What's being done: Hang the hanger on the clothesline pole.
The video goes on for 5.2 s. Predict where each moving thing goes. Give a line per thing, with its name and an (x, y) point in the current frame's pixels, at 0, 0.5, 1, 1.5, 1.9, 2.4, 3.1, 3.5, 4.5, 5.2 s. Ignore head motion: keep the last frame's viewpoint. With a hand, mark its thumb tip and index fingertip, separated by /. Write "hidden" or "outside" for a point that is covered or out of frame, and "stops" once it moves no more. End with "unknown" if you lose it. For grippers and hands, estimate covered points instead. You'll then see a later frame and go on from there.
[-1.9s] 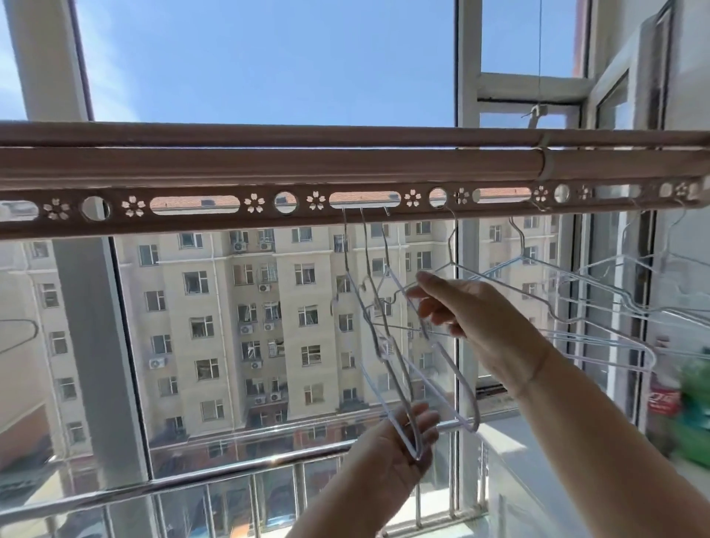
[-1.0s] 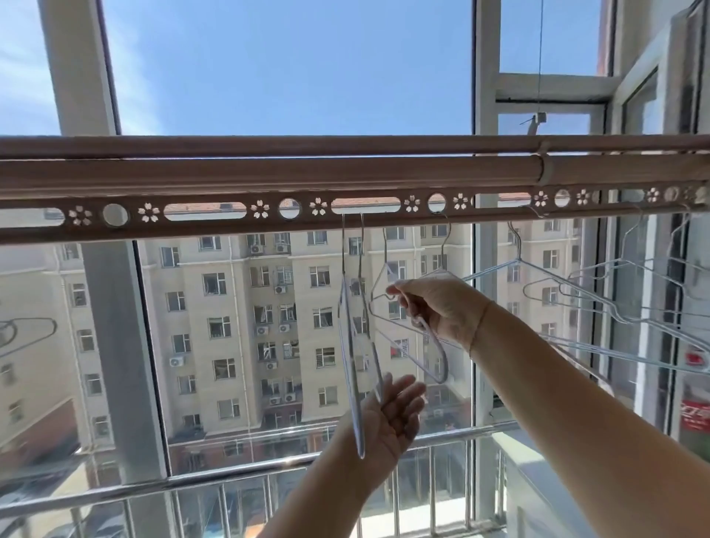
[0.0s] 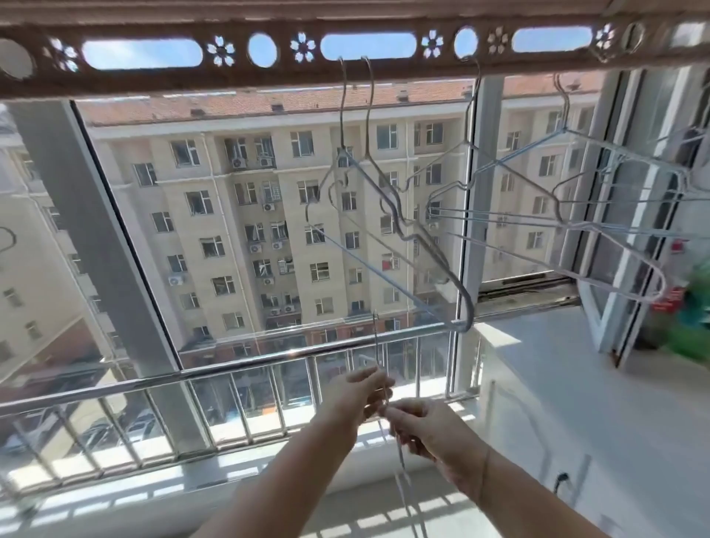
lilac-pink wire hanger: (393, 444) (377, 375) (451, 413) (450, 323) (422, 249) (425, 217) (415, 213) (403, 228) (375, 249) (376, 227)
left hand: (387, 375)/(392, 376) (351, 387)/(362, 386) (361, 289)/(379, 296) (377, 241)/(389, 241) (359, 241)/(373, 243) (365, 243)/(376, 247) (356, 247)/(374, 245) (342, 239)/(367, 246) (391, 256)/(407, 259) (377, 258)/(388, 260)
right hand: (379, 413)/(376, 419) (415, 368)/(410, 343) (450, 392)/(435, 409) (444, 296)/(418, 298) (419, 218)/(394, 215) (416, 181)/(390, 180) (395, 180)/(368, 181) (396, 194)/(368, 193) (480, 243)/(464, 233) (459, 242)/(442, 230)

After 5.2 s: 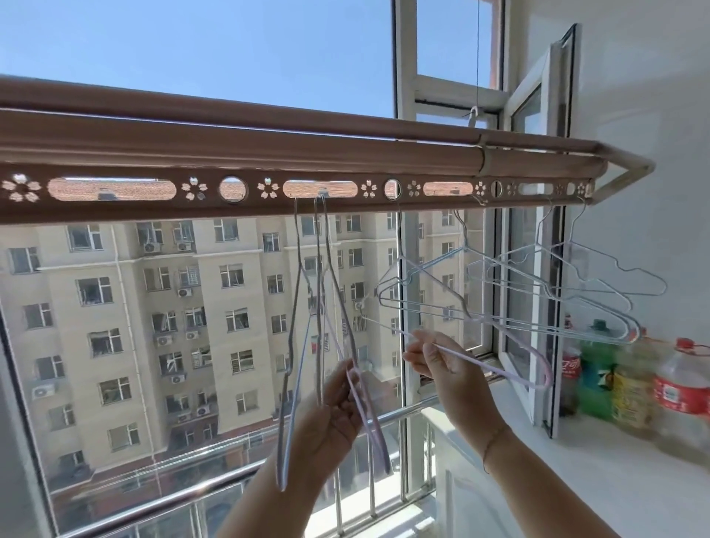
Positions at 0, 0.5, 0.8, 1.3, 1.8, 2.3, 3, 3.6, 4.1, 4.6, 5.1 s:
light blue wire hanger: (494, 294) (494, 294) (492, 308) (485, 303) (478, 301) (478, 281) (496, 315) (544, 413) (501, 482) (525, 451) (576, 396)
teal wire hanger: (488, 296) (488, 296) (486, 311) (490, 307) (489, 309) (497, 307) (500, 283) (522, 303) stops
left hand: (354, 368)/(365, 369) (448, 408)/(458, 409) (535, 364)/(541, 369) (540, 294)/(539, 300) (521, 292)/(526, 292) (511, 293)/(525, 290) (499, 273)/(511, 274) (491, 387)/(495, 383) (508, 447)/(510, 440) (501, 422)/(511, 416) (498, 329)/(503, 332)
right hand: (425, 344)/(409, 334) (529, 394)/(513, 393) (573, 325)/(551, 330) (537, 274)/(518, 288) (511, 276)/(505, 283) (497, 249)/(500, 258) (510, 284)/(501, 292) (540, 376)/(528, 388) (539, 445)/(535, 448) (562, 435)/(559, 445) (574, 376)/(555, 371)

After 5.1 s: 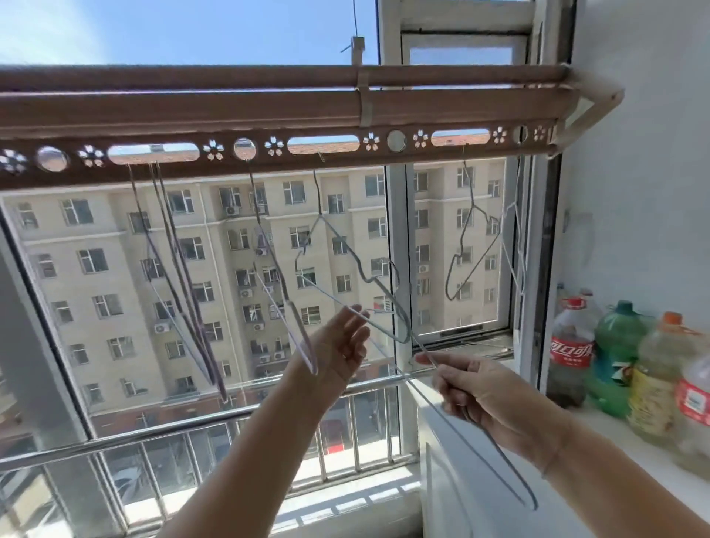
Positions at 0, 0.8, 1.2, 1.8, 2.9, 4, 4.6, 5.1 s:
light blue wire hanger: (444, 394) (360, 276) (365, 277) (362, 287) (332, 282) stops
teal wire hanger: (349, 277) (349, 277) (349, 277) (349, 277) (307, 259) (348, 436) (333, 475) (323, 454)
left hand: (351, 310)/(367, 313) (339, 327)/(352, 318) (336, 323)/(351, 317) (338, 323)/(348, 324) (324, 297)/(333, 298) (317, 387)/(331, 388) (328, 430)/(331, 424) (324, 427)/(330, 423)
right hand: (438, 370)/(415, 362) (364, 256)/(344, 249) (364, 256)/(347, 251) (374, 383)/(357, 378) (293, 289)/(310, 292) (351, 443)/(350, 455) (351, 483)/(343, 493) (377, 431)/(376, 409)

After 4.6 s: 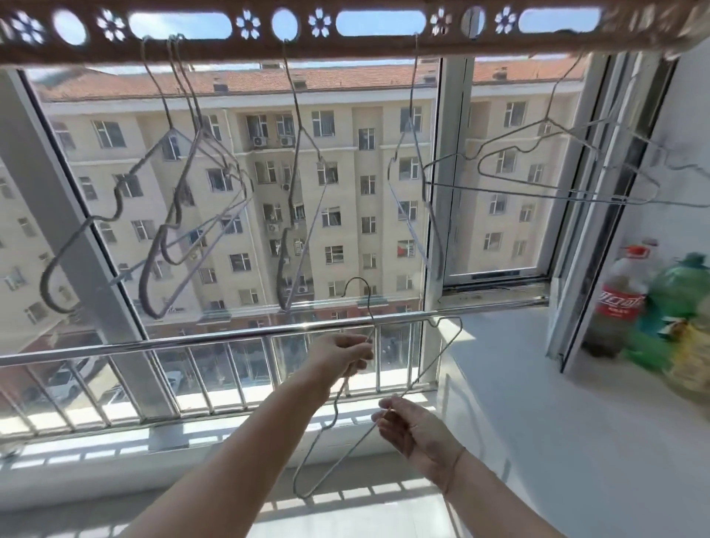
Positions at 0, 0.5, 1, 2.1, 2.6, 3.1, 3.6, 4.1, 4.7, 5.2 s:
teal wire hanger: (372, 388) (363, 369) (415, 375) (343, 221) (349, 201) (371, 181) (380, 186) (395, 184) stops
left hand: (369, 348)/(372, 344) (365, 345)/(371, 343) (327, 266)/(352, 267) (307, 226)/(321, 224) (317, 221)/(331, 222) (315, 228)/(336, 226) (317, 229)/(333, 230) (367, 264)/(378, 279) (389, 263)/(396, 267) (386, 243)/(400, 254)
right hand: (386, 397)/(379, 404) (417, 355)/(416, 335) (433, 379)/(416, 390) (345, 216)/(320, 204) (358, 220)/(331, 209) (381, 168)/(352, 155) (388, 182)/(360, 178) (437, 311)/(416, 305) (554, 236)/(520, 245) (423, 136)/(417, 155)

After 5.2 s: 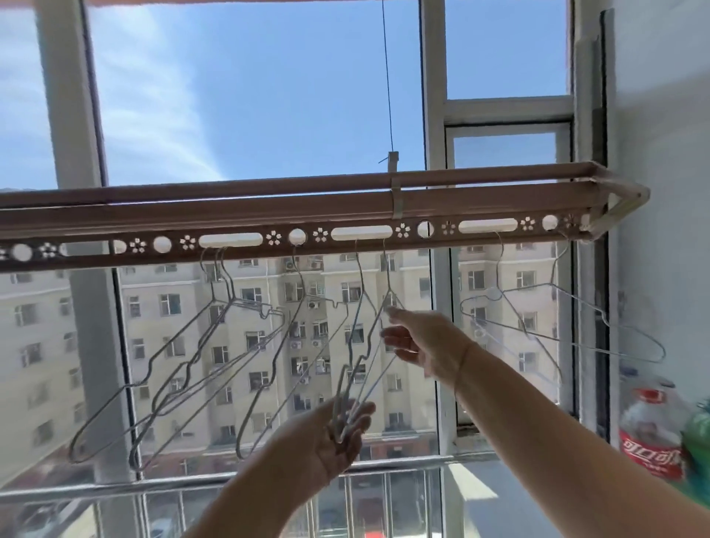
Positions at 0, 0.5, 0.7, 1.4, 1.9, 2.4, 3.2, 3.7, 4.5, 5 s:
lilac-pink wire hanger: (205, 366) (205, 366) (205, 366) (205, 366) (205, 366) (205, 366) (205, 366) (227, 366) (225, 372) (213, 376)
lavender-blue wire hanger: (177, 366) (177, 366) (177, 366) (177, 366) (177, 366) (177, 366) (177, 366) (177, 366) (169, 371) (104, 373)
light blue wire hanger: (375, 355) (376, 352) (392, 344) (447, 361) (447, 359) (432, 341) stops
teal wire hanger: (355, 355) (352, 358) (354, 361) (353, 362) (355, 364) (356, 335) stops
left hand: (352, 402)/(367, 411) (361, 422)/(374, 428) (362, 424)/(379, 425) (361, 420)/(376, 422) (356, 419)/(373, 426) (300, 443)/(322, 438) (135, 346)/(152, 354) (200, 355)/(202, 363) (191, 345)/(199, 344) (125, 349)/(137, 344)
right hand: (384, 310)/(381, 323) (372, 319)/(373, 319) (384, 312)/(378, 308) (432, 319)/(422, 313) (435, 318)/(426, 317) (460, 289)/(450, 284) (188, 326)/(196, 322) (212, 328)/(219, 319) (214, 339)/(201, 342) (208, 339)/(191, 340)

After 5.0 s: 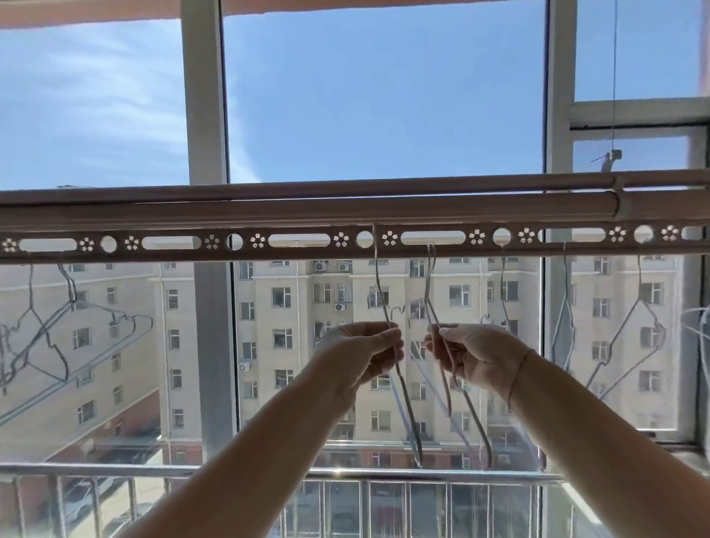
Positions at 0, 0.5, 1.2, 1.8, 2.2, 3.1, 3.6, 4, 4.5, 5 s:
lilac-pink wire hanger: (449, 372) (452, 363) (448, 365) (445, 362) (447, 359) (440, 362) (442, 367) (435, 342) stops
lavender-blue wire hanger: (394, 361) (306, 356) (292, 359) (258, 356) stops
small grey-pink wire hanger: (437, 349) (437, 349) (437, 349) (437, 349) (419, 342) (372, 339) (368, 346) (380, 353) (380, 353) hidden
left hand: (397, 339)/(400, 335) (309, 339)/(314, 336) (285, 313)/(274, 307) (430, 344)/(428, 352) (424, 338)/(425, 342) (376, 326)/(380, 329) (371, 336)/(371, 343) (350, 319)/(342, 320) (232, 313)/(235, 315) outside/(22, 348)
right hand: (439, 334)/(426, 334) (435, 333)/(421, 332) (432, 333)/(430, 329) (435, 324)/(422, 321) (440, 320)/(429, 314) (433, 327)/(420, 321) (432, 326)/(421, 328) (439, 292)/(453, 275) (317, 287)/(322, 261) (80, 339)/(126, 303)

